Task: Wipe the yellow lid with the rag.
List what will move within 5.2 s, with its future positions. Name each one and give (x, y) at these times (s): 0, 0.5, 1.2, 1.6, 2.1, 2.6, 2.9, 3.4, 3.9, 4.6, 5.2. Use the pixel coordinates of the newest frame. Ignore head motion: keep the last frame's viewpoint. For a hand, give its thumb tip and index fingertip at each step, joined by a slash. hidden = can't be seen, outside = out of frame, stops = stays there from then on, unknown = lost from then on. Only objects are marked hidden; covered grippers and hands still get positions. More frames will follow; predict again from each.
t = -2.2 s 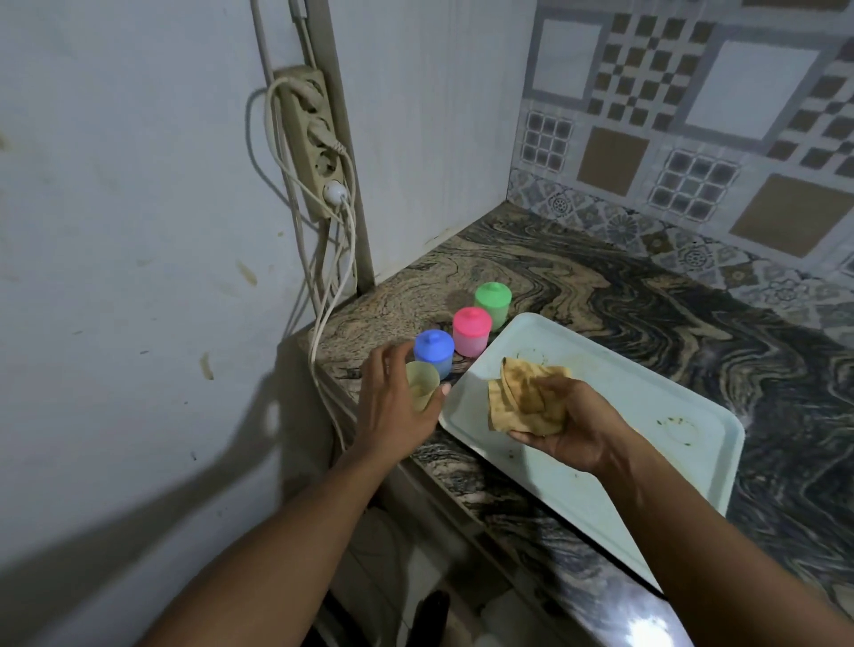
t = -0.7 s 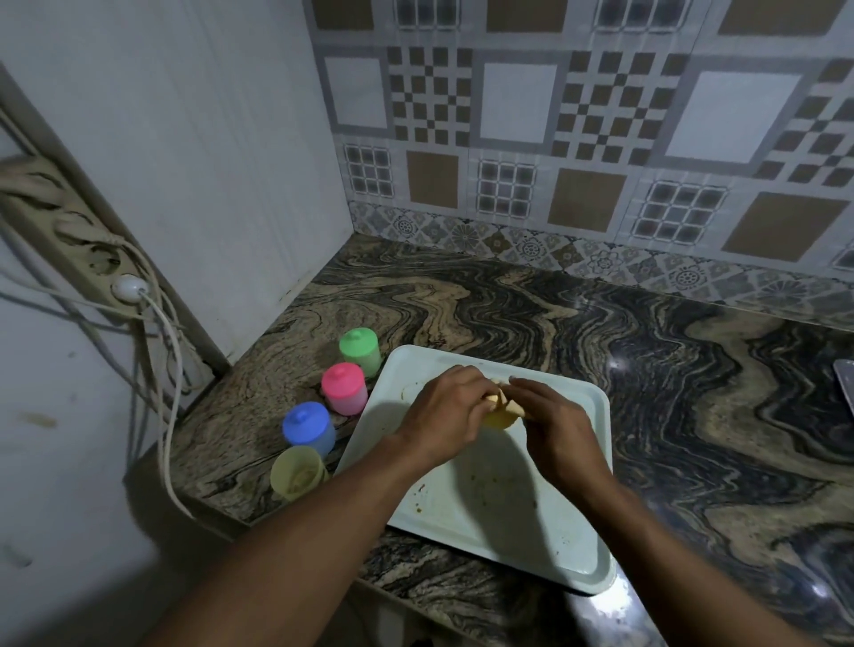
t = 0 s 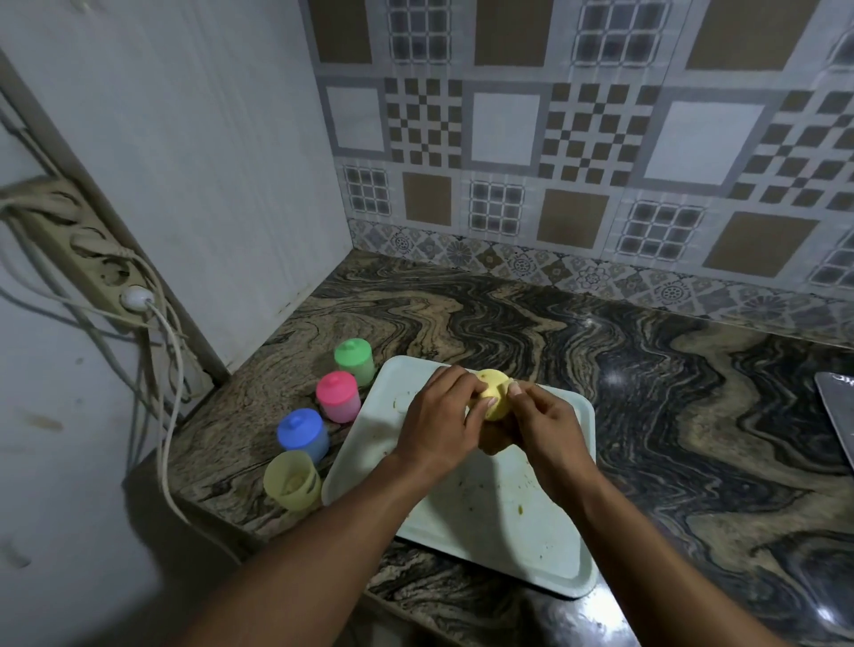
yellow-brown rag: (496, 436) (512, 454) (523, 411) (534, 404) (525, 398) (518, 400) (534, 411) (517, 414) (500, 337) (446, 422) (380, 463)
yellow lid: (492, 394) (479, 425) (502, 374) (510, 375) (506, 363) (501, 363) (503, 381) (497, 374) (484, 366) (412, 403) (300, 472)
left hand: (487, 397)/(480, 394) (490, 391)/(480, 406) (503, 346)/(509, 360) (507, 349)/(514, 362) (504, 349)/(514, 356) (489, 345)/(498, 355) (499, 363)/(509, 381) (489, 358)/(500, 364) (476, 361)/(486, 362) (411, 399)/(415, 374) (300, 469)/(297, 457)
right hand: (513, 385)/(489, 390) (495, 399)/(486, 419) (523, 369)/(502, 383) (528, 364)/(504, 374) (526, 363)/(509, 365) (516, 365)/(501, 367) (524, 374)/(506, 374) (518, 379)/(507, 371) (518, 361)/(506, 338) (434, 377)/(421, 399) (387, 446)/(371, 456)

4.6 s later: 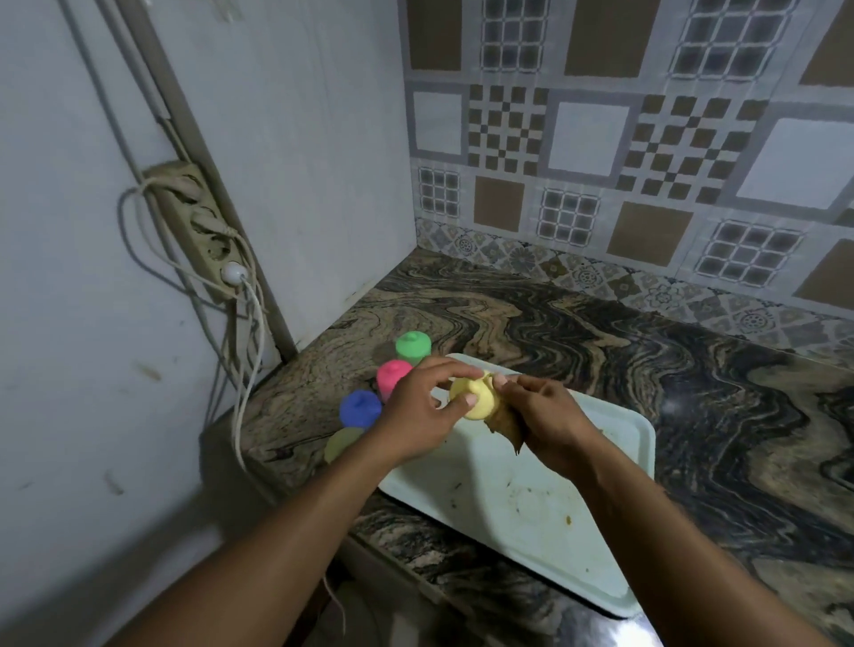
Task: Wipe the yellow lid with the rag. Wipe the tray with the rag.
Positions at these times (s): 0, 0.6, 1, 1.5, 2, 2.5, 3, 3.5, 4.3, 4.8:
yellow-brown rag: (506, 420) (435, 451) (409, 461) (410, 460) (472, 450) (500, 445) (519, 377) (477, 375) (486, 430) (453, 401)
yellow lid: (474, 398) (363, 447) (355, 445) (358, 450) (356, 446) (345, 448) stops
left hand: (474, 393)/(481, 370) (362, 445)/(359, 434) (351, 442)/(348, 429) (350, 451)/(350, 435) (380, 453)/(359, 430) (404, 482)/(379, 487) (419, 473)/(421, 483) (416, 469)/(421, 485) (413, 469)/(417, 475) (410, 469)/(414, 472)
right hand: (498, 375)/(482, 395) (443, 435)/(427, 444) (414, 442)/(407, 444) (416, 446)/(408, 447) (476, 438)/(472, 437) (506, 434)/(496, 434) (533, 367)/(518, 367) (489, 389)/(480, 382) (498, 427)/(472, 424) (469, 419)/(450, 416)

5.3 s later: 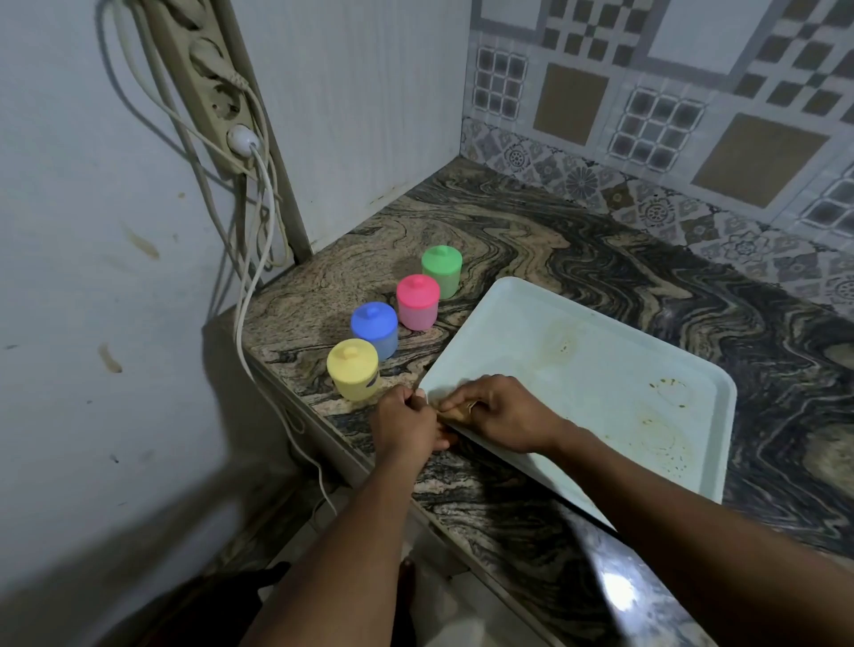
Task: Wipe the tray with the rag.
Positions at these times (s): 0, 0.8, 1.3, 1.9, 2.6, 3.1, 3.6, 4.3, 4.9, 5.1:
yellow-brown rag: (454, 412) (550, 328) (499, 450) (561, 348) (656, 364) (574, 433) (710, 379) (604, 518) (684, 386) (666, 442)
left hand: (419, 392)/(428, 403) (458, 423)/(439, 395) (463, 438)/(439, 406) (459, 427)/(454, 398) (478, 423)/(476, 396) (497, 426)/(494, 400) (567, 412)/(564, 372) (571, 420)/(565, 373) stops
right hand: (473, 409)/(443, 411) (558, 353)/(545, 338) (529, 466)/(488, 440) (580, 370)/(563, 351) (654, 343)/(646, 355) (595, 468)/(576, 446) (708, 365)/(698, 365) (629, 553)/(597, 521) (695, 405)/(690, 398) (679, 470)/(668, 458)

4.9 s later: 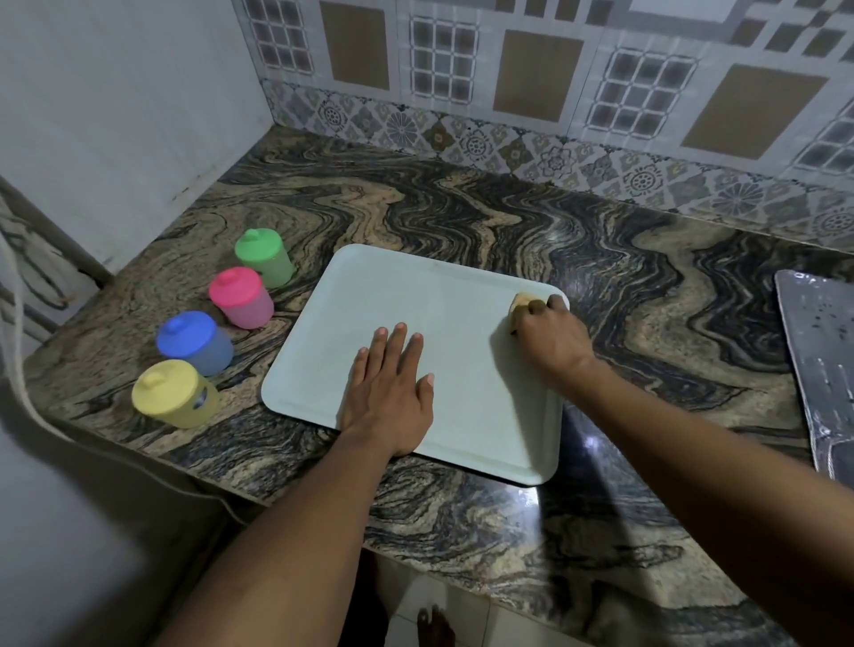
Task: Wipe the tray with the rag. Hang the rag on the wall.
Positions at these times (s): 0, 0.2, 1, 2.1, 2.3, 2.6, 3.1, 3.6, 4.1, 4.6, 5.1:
yellow-brown rag: (522, 307) (512, 363) (500, 301) (563, 286) (538, 313) (538, 412) (571, 356) (546, 385) (517, 419) (431, 314) (421, 299)
left hand: (425, 371)/(412, 327) (425, 370)/(413, 327) (372, 364)/(369, 323) (460, 389)/(456, 341) (461, 387)/(457, 340) (462, 387)/(456, 339) (460, 386)/(456, 340) (460, 385)/(455, 340) (452, 364)/(448, 348) (416, 338)/(409, 320) (336, 268)/(365, 245)
right hand: (532, 321)/(531, 315) (526, 385)/(518, 377) (498, 328)/(487, 328) (572, 295)/(567, 305) (545, 327)/(544, 320) (534, 458)/(530, 432) (579, 361)/(557, 354) (512, 485)/(513, 477) (542, 396)/(529, 394) (464, 327)/(439, 314) (465, 295)/(450, 305)

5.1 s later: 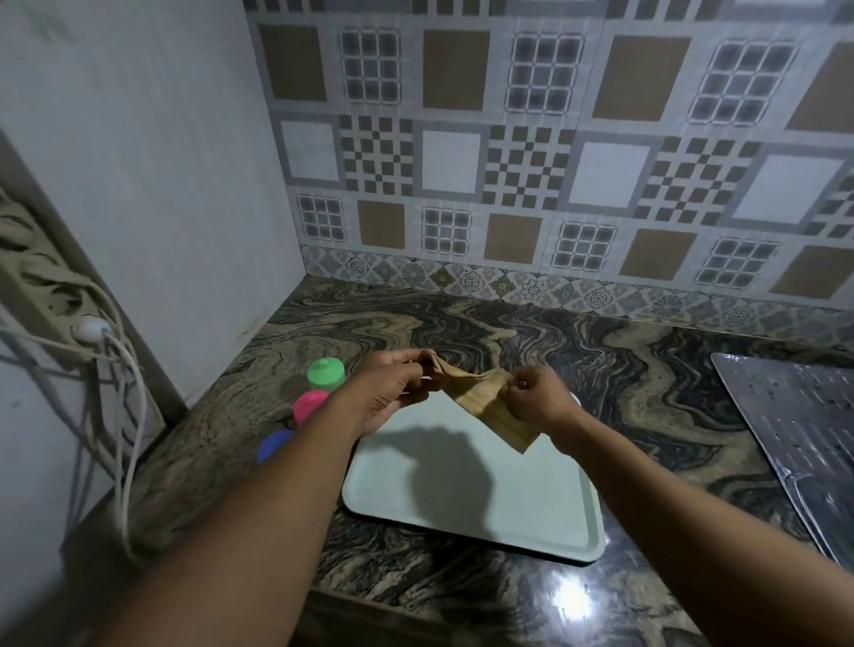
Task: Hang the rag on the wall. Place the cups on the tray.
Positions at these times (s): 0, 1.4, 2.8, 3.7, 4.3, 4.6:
yellow-brown rag: (487, 398) (222, 246) (40, 58) (27, 57) stops
yellow cup: (281, 513) (281, 513) hidden (284, 515) (227, 472) (255, 348)
yellow lid: (274, 497) (274, 497) hidden (275, 492) (222, 451) (254, 329)
blue lidded cup: (274, 446) (274, 446) hidden (282, 458) (258, 422) (302, 310)
left hand: (421, 381)/(440, 363) (128, 203)/(128, 245) (17, 108)/(14, 106) (307, 503)/(235, 453) (240, 479)/(205, 455) (272, 358)/(239, 325)
right hand: (512, 392)/(503, 401) (282, 213)/(269, 226) (139, 118)/(101, 110) (296, 448)/(254, 425) (270, 435)/(241, 403) (306, 320)/(290, 288)

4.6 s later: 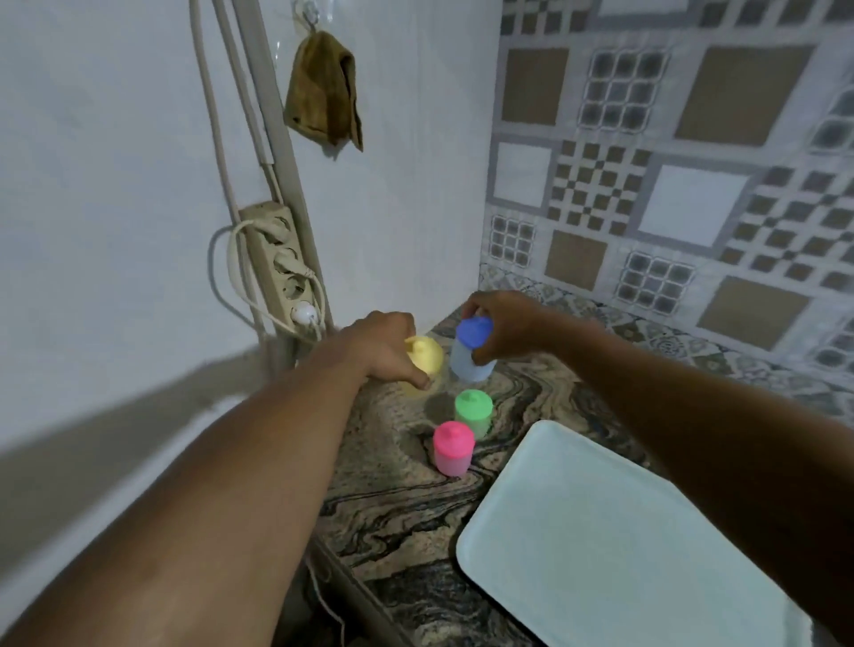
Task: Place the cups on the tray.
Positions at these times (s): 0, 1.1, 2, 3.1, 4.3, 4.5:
yellow cup: (420, 372) (566, 448) (575, 440) stops
yellow lid: (424, 354) (574, 432) (580, 426) stops
blue lidded cup: (474, 348) (625, 455) (626, 452) hidden (696, 530) (689, 531)
pink lidded cup: (454, 448) hidden (455, 436) (737, 505) (767, 591) (767, 591)
green lidded cup: (474, 412) (474, 412) (472, 409) (780, 522) (758, 555) (782, 546)
left hand: (432, 388)/(412, 343) (563, 456)/(573, 403) (471, 475)/(463, 428) (721, 541)/(712, 483) (677, 531)/(674, 461) (642, 603)/(642, 525)
right hand: (474, 357)/(466, 319) (602, 474)/(631, 427) (477, 430)/(470, 388) (768, 547)/(788, 497) (740, 547)/(770, 501) (690, 625)/(707, 576)

